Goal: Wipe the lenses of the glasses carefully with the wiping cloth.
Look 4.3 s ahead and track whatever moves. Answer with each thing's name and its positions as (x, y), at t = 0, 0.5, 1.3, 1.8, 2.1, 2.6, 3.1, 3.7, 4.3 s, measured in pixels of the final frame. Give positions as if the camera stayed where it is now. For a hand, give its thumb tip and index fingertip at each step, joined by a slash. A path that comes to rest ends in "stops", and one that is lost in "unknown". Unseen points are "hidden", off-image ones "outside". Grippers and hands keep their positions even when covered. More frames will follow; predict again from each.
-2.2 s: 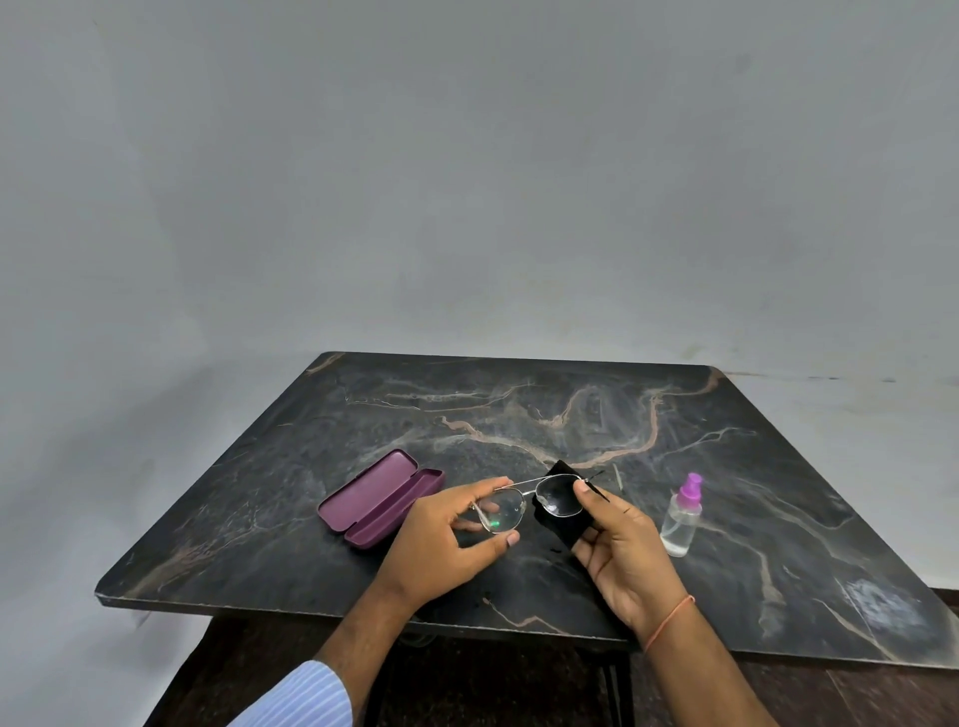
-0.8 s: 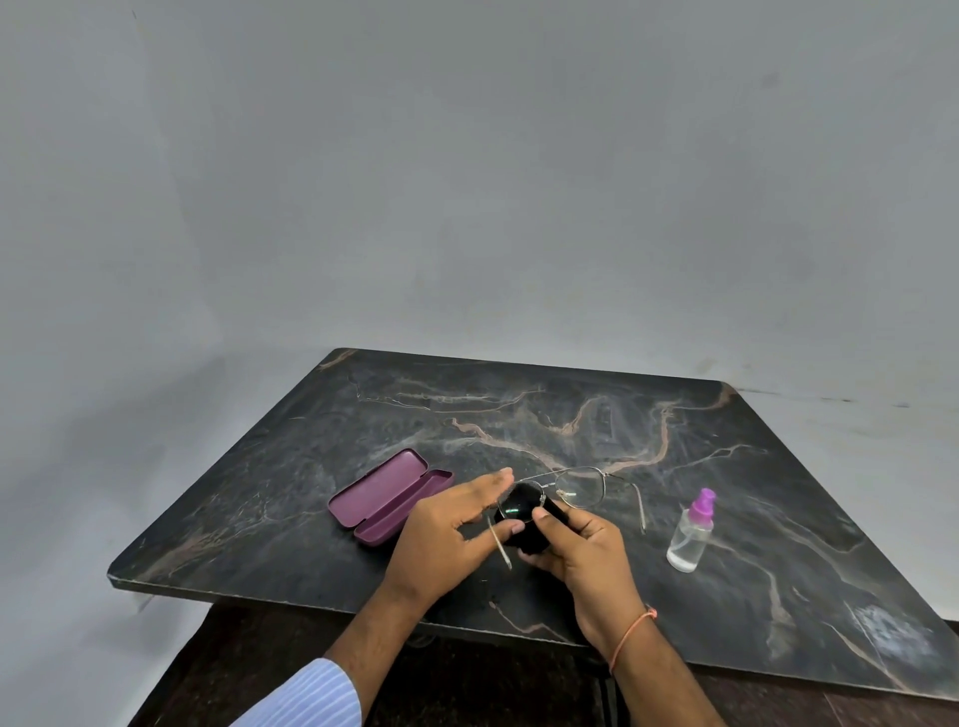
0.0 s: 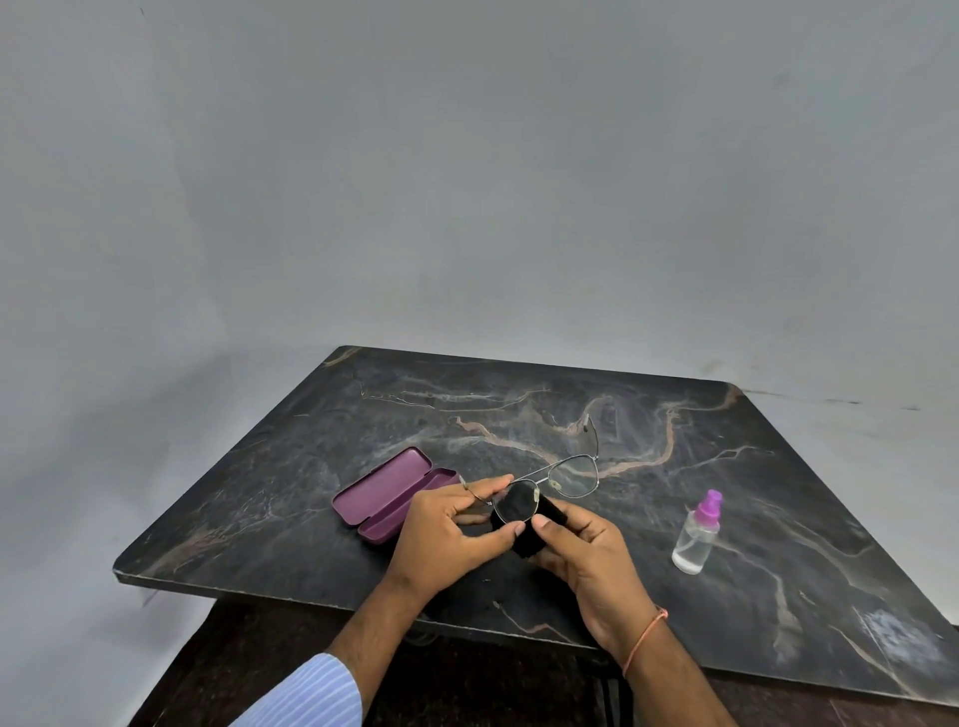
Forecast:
metal-framed glasses: (544, 481) (544, 481) (543, 485) (547, 490) (531, 473) (531, 490) (532, 499) stops
black wiping cloth: (526, 519) (528, 520) (521, 518) (526, 526) (526, 527) (557, 500) (524, 501) stops
left hand: (515, 520)/(503, 469) (515, 522)/(505, 470) (516, 521)/(514, 467) (516, 524)/(510, 469) (505, 509)/(493, 459) (516, 523)/(504, 472) (516, 532)/(505, 482) (515, 527)/(521, 480) (513, 533)/(509, 479)
right hand: (534, 520)/(521, 504) (537, 523)/(524, 500) (535, 521)/(519, 503) (533, 515)/(517, 516) (539, 513)/(529, 511) (563, 491)/(565, 488) (526, 517)/(515, 510) (524, 519)/(510, 506) (531, 514)/(517, 511)

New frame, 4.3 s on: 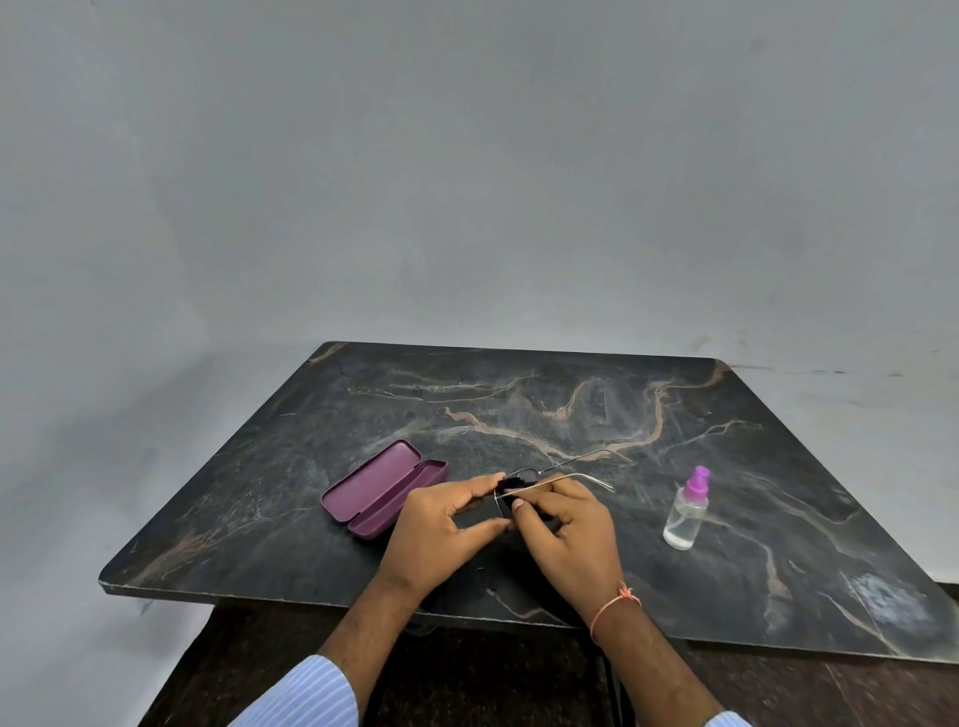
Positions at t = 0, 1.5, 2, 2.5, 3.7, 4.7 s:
black wiping cloth: (511, 493) (511, 501) (510, 488) (511, 489) (509, 500) (552, 476)
right hand: (521, 500)/(507, 498) (525, 503)/(510, 509) (523, 493)/(503, 486) (525, 492)/(512, 512) (523, 499)/(507, 500) (560, 478)/(555, 478)

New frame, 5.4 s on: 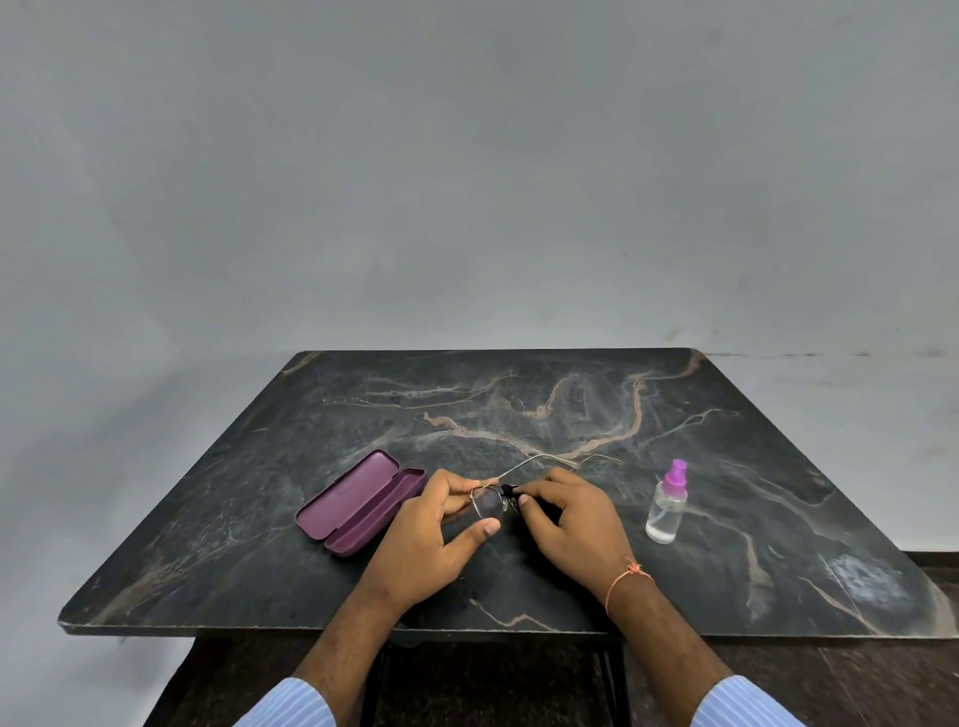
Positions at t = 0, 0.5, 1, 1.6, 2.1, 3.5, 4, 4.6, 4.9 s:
metal-framed glasses: (503, 493) (506, 494) (504, 493) (507, 493) (506, 494) (507, 494) (507, 493) (488, 467) (502, 472)
black wiping cloth: (511, 493) (519, 494) (520, 495) (526, 499) (527, 493) (520, 491) (522, 505) (550, 479) (537, 488)
left hand: (495, 517)/(479, 486) (496, 519)/(479, 488) (496, 516)/(481, 486) (495, 516)/(478, 486) (497, 513)/(478, 485) (495, 519)/(481, 492) (495, 519)/(483, 491) (476, 489)/(453, 466) (482, 496)/(462, 471)
right hand: (523, 494)/(512, 491) (531, 490)/(522, 492) (531, 497)/(526, 505) (532, 499)/(531, 506) (538, 490)/(537, 506) (523, 495)/(513, 483) (532, 503)/(526, 507) (557, 481)/(547, 492) (557, 474)/(540, 479)

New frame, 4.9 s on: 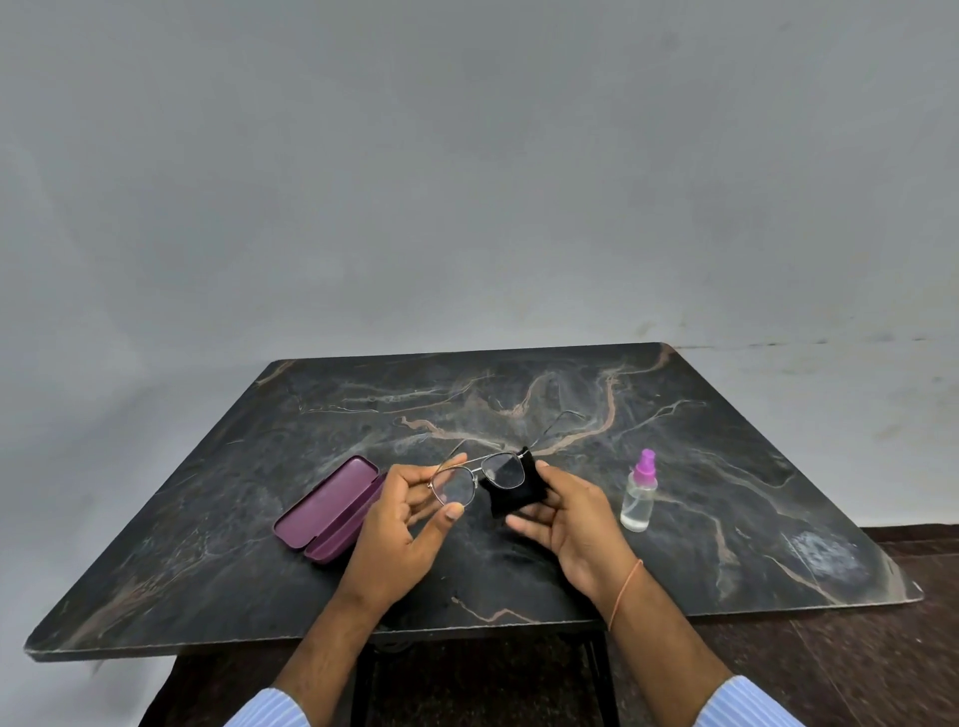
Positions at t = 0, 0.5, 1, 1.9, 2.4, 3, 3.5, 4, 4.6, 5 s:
metal-framed glasses: (478, 471) (494, 471) (496, 473) (492, 472) (504, 481) (500, 479) (498, 479) (485, 469) (496, 484) (497, 487)
black wiping cloth: (514, 484) (517, 484) (525, 487) (516, 498) (461, 503) (469, 514) (466, 507) (490, 524) (517, 575) (517, 575)
left hand: (459, 495)/(439, 471) (459, 501)/(448, 458) (473, 516)/(458, 459) (469, 514)/(453, 465) (472, 520)/(457, 463) (469, 518)/(454, 464) (471, 520)/(459, 473) (462, 516)/(442, 472) (471, 528)/(455, 479) (471, 532)/(453, 482)
right hand: (533, 470)/(517, 476) (539, 476)/(521, 473) (537, 472)/(521, 473) (542, 465)/(511, 475) (478, 512)/(480, 510) (473, 531)/(470, 506) (473, 535)/(471, 498) (500, 527)/(490, 508) (562, 508)/(575, 475) (538, 501)/(552, 425)

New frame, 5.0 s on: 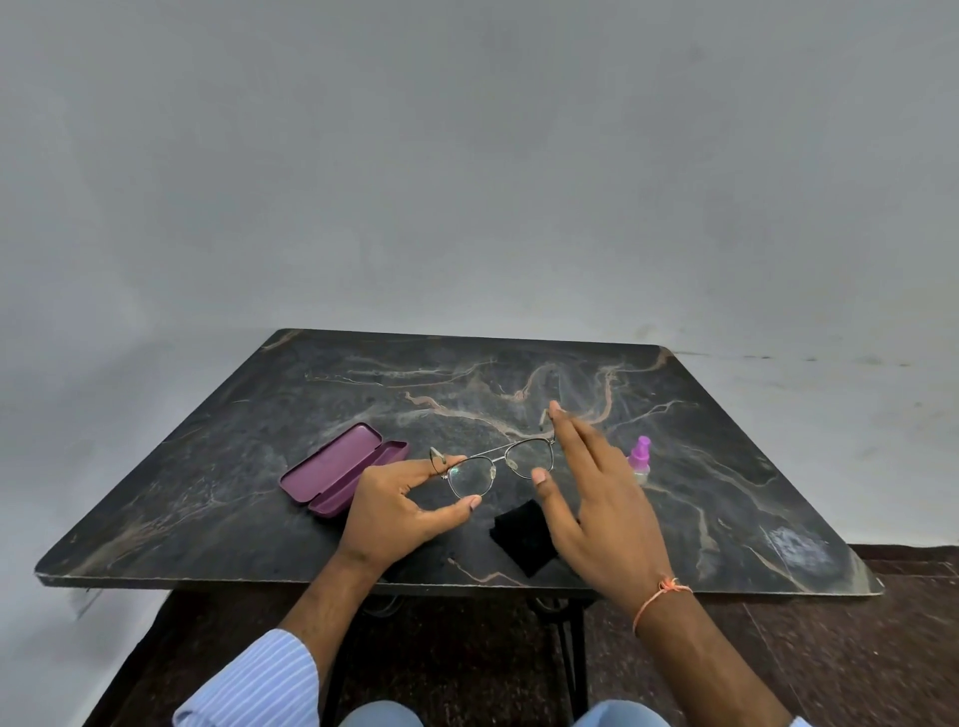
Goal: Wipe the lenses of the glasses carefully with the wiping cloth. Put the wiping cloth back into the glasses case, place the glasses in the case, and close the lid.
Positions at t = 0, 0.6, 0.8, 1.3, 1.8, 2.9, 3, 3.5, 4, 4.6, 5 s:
metal-framed glasses: (499, 459) (483, 459) (484, 458) (480, 456) (484, 451) (475, 430) (486, 422) (477, 464) (477, 471) (486, 471) (486, 471)
left hand: (472, 498)/(457, 451) (467, 492)/(454, 448) (466, 492)/(453, 448) (467, 489)/(451, 445) (460, 480)/(456, 441) (448, 465)/(446, 435) (446, 460)/(448, 436) (451, 468)/(458, 469) (458, 479)/(472, 467) (458, 476)/(470, 464) (449, 464)/(459, 441)
right hand: (540, 471)/(559, 401) (495, 496)/(498, 434) (491, 496)/(499, 428) (452, 498)/(445, 422) (505, 490)/(519, 432) (489, 441)/(503, 430) (484, 434)/(499, 429) (475, 464)/(504, 492) (474, 468)/(480, 491) (523, 496)/(541, 502) (554, 522)/(561, 525)

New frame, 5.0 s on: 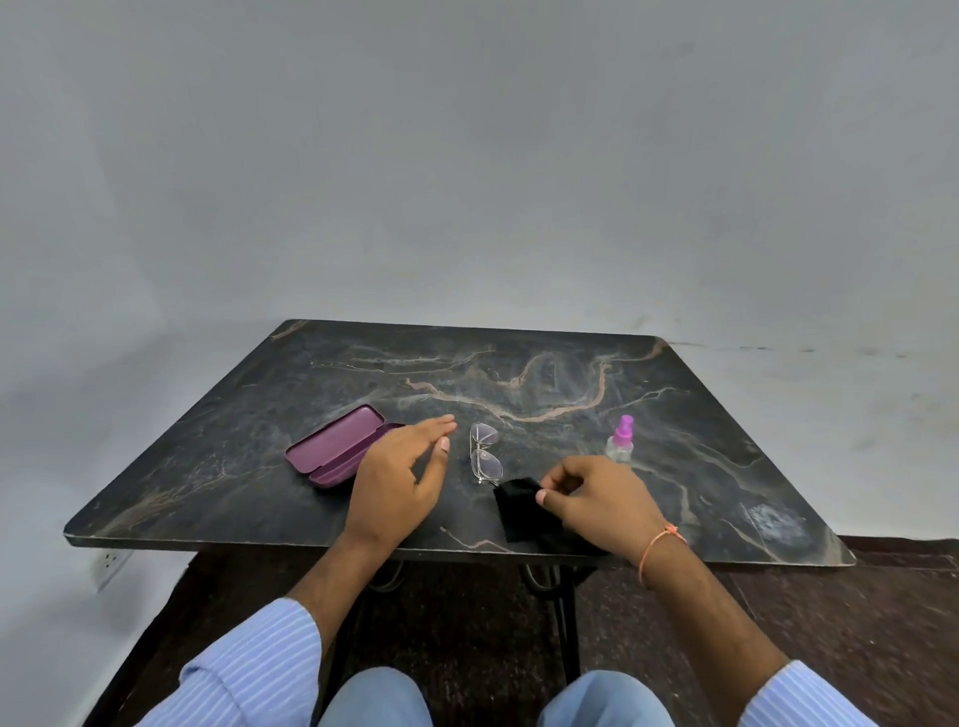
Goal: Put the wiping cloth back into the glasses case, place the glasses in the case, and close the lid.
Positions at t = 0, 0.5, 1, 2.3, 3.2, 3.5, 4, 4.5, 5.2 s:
metal-framed glasses: (484, 453) (484, 453) (484, 453) (484, 453) (484, 453) (484, 453) (484, 453) (495, 467) (373, 464)
black wiping cloth: (524, 508) (457, 474) (377, 450) (315, 440) (345, 464) stops
purple glasses case: (343, 447) (343, 447) (343, 447) (344, 446) (380, 458) (390, 462) (383, 457) (378, 466) (378, 466)
left hand: (442, 439)/(452, 419) (430, 488)/(438, 474) (344, 448)/(346, 449) (327, 463)/(324, 441) (338, 488)/(338, 483) (345, 496)/(340, 487) (349, 501)/(340, 477) (347, 508)/(317, 431) (349, 507)/(334, 434)
right hand: (540, 495)/(547, 497) (486, 465)/(477, 464) (436, 407)/(366, 462) (376, 431)/(379, 407) (410, 480)/(409, 479) (454, 449)/(437, 450) (490, 452)/(452, 439) (501, 457)/(490, 458) (394, 457)/(397, 451)

